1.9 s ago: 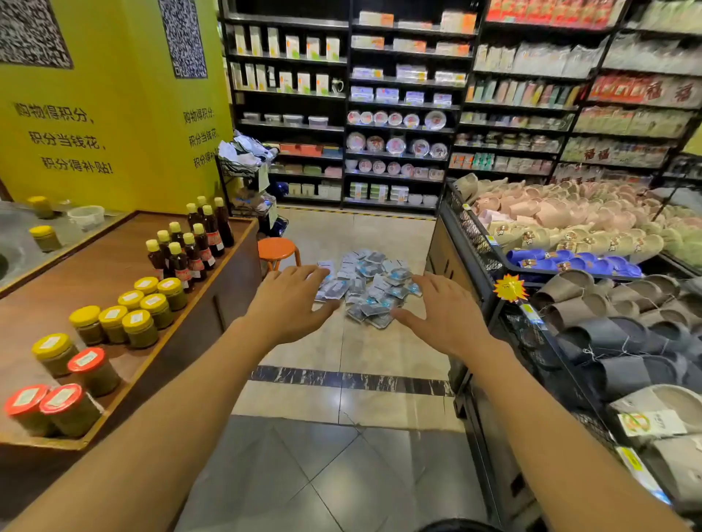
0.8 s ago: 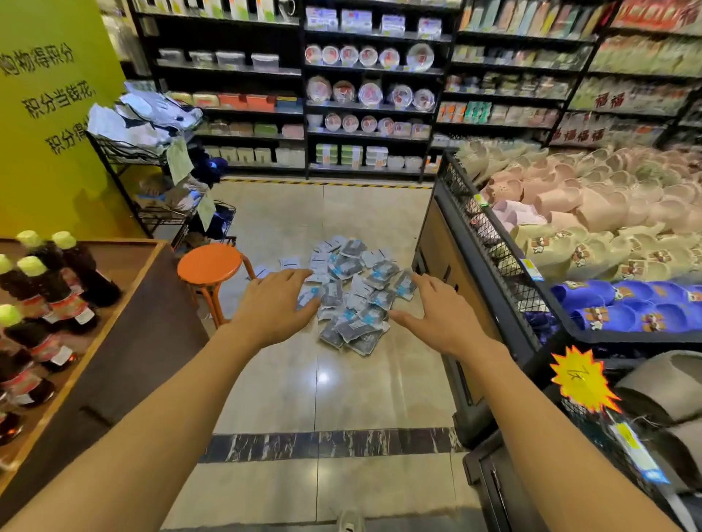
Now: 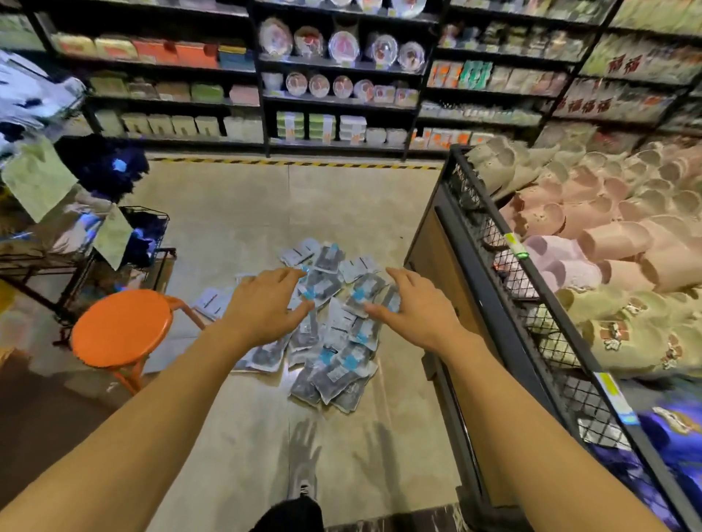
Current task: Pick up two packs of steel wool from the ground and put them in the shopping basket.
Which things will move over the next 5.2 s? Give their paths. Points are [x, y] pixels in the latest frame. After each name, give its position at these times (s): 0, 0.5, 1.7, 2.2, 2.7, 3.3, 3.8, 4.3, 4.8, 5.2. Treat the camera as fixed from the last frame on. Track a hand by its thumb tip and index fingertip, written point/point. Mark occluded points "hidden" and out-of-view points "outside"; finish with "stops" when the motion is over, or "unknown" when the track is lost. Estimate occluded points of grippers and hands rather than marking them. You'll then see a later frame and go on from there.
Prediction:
pack of steel wool scourers: [335, 377] [335, 377] [335, 377] [335, 377] [333, 378] [326, 368] [344, 361] [349, 354] [384, 299] [435, 210]
pack of steel wool scourers: [310, 380] [310, 380] [310, 380] [310, 380] [310, 380] [301, 386] [314, 377] [305, 342] [322, 276] [334, 173]
left hand: [313, 299]/[301, 268] [312, 244]/[305, 230] [315, 349]/[311, 339] [307, 358]/[302, 351] [304, 357]/[300, 351] [310, 373]/[301, 370] [321, 382]/[314, 373] [312, 352]/[306, 341] [327, 284]/[325, 274] [351, 182]/[340, 168]
right hand: [365, 304]/[389, 264] [355, 248]/[371, 231] [336, 359]/[346, 345] [343, 376]/[344, 384] [332, 373]/[335, 374] [326, 374]/[326, 365] [344, 359]/[345, 354] [350, 351]/[350, 348] [384, 294]/[384, 290] [437, 197]/[436, 193]

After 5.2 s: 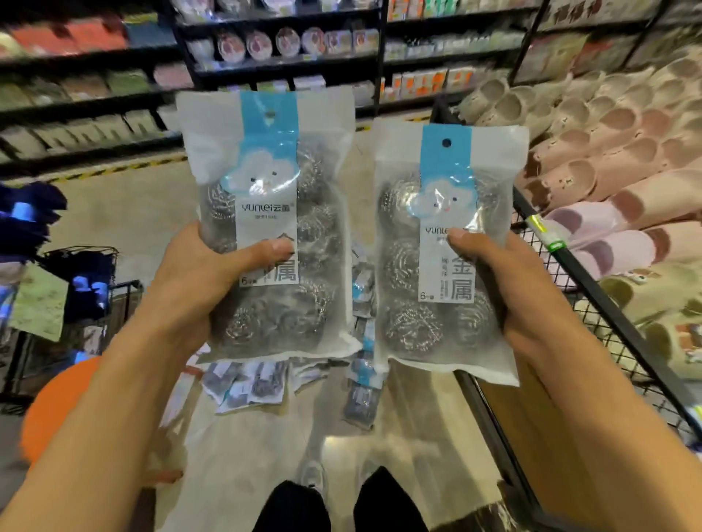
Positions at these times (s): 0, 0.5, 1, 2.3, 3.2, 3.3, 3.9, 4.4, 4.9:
pack of steel wool scourers: [448, 250] [523, 297] hidden hidden hidden hidden hidden outside outside
pack of steel wool scourers: [272, 226] [255, 240] outside hidden hidden hidden outside outside outside
left hand: [297, 257]/[280, 219] [259, 299]/[291, 228] outside unknown
right hand: [450, 235]/[445, 223] [539, 281]/[527, 253] unknown

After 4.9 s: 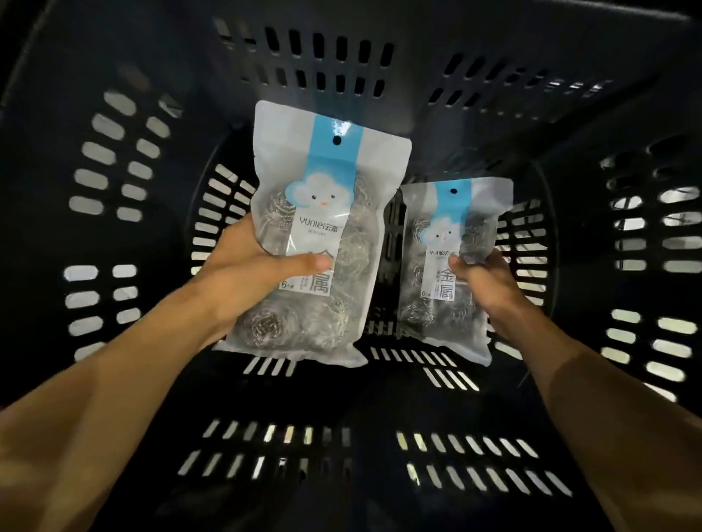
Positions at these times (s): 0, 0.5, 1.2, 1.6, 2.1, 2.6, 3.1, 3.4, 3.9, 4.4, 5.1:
pack of steel wool scourers: [315, 236] [311, 241] [340, 259] [339, 262] [339, 262] [339, 262] hidden hidden hidden hidden hidden
left hand: [327, 269]/[321, 224] [328, 273]/[319, 226] [353, 286]/[328, 255] [358, 260]/[296, 218] unknown
right hand: [447, 260]/[452, 253] [449, 257]/[491, 243] [460, 244]/[518, 166] [467, 242]/[530, 147] unknown

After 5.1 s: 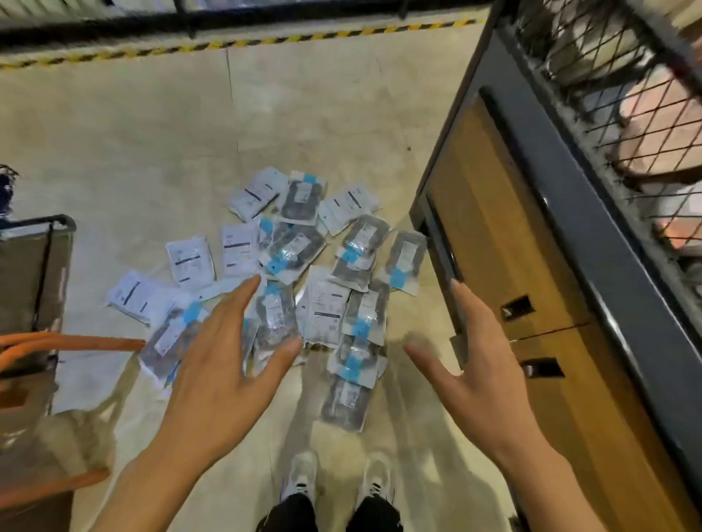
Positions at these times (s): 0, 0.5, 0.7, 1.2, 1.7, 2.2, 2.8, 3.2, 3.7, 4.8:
pack of steel wool scourers: [348, 399] [348, 399] [348, 399] [348, 399] [340, 397] [404, 393] [405, 364] [399, 360] [394, 358] hidden
pack of steel wool scourers: [358, 360] [358, 360] [358, 360] [358, 360] [358, 360] [358, 360] [358, 360] [364, 344] [341, 381] hidden
left hand: [297, 332]/[255, 270] [318, 353]/[306, 321] [317, 354]/[304, 324] [313, 359]/[300, 330] [310, 362]/[298, 332] [311, 360]/[300, 330] [356, 364]/[349, 343] [368, 344]/[345, 330] [341, 375]/[344, 369] unknown
right hand: [408, 337]/[452, 273] [367, 355]/[389, 327] [367, 364]/[388, 334] [363, 388]/[383, 384] [340, 393]/[348, 389] [397, 396]/[412, 388] [397, 374]/[408, 357] [394, 369]/[404, 353] [390, 368]/[399, 354] unknown

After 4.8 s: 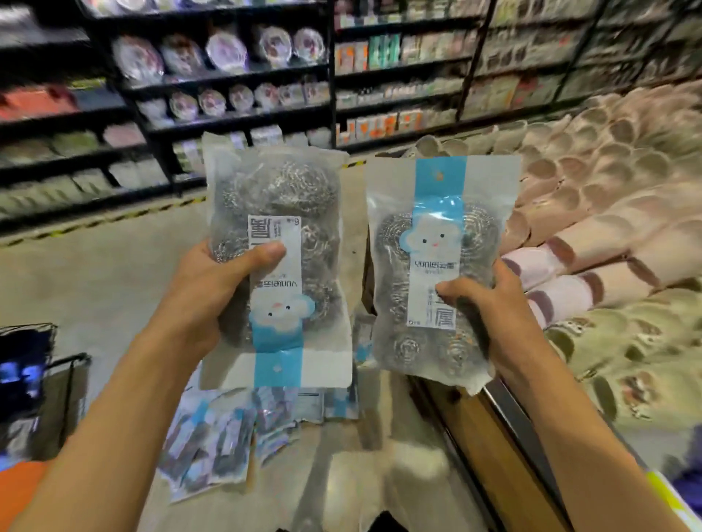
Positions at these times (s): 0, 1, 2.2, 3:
left hand: [281, 250]/[275, 242] outside unknown

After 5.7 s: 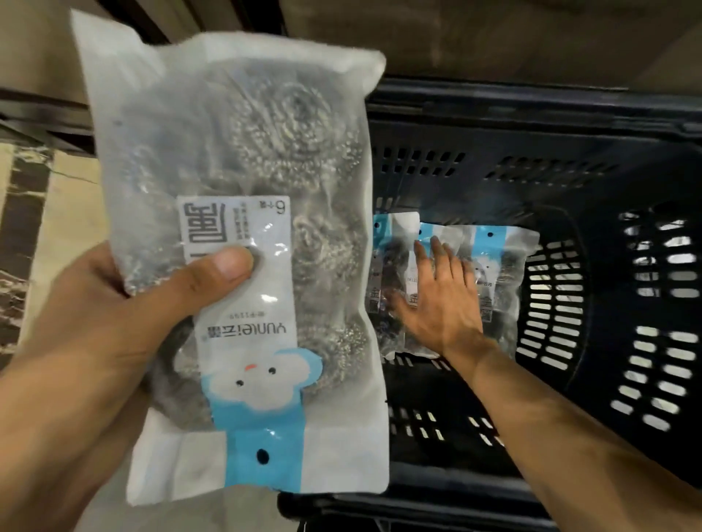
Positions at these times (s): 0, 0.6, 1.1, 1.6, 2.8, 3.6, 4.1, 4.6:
pack of steel wool scourers: [247, 263] hidden [514, 323] [376, 289] hidden hidden hidden hidden
right hand: [388, 284]/[424, 236] [652, 245]/[696, 122] outside [576, 297]/[615, 206] unknown

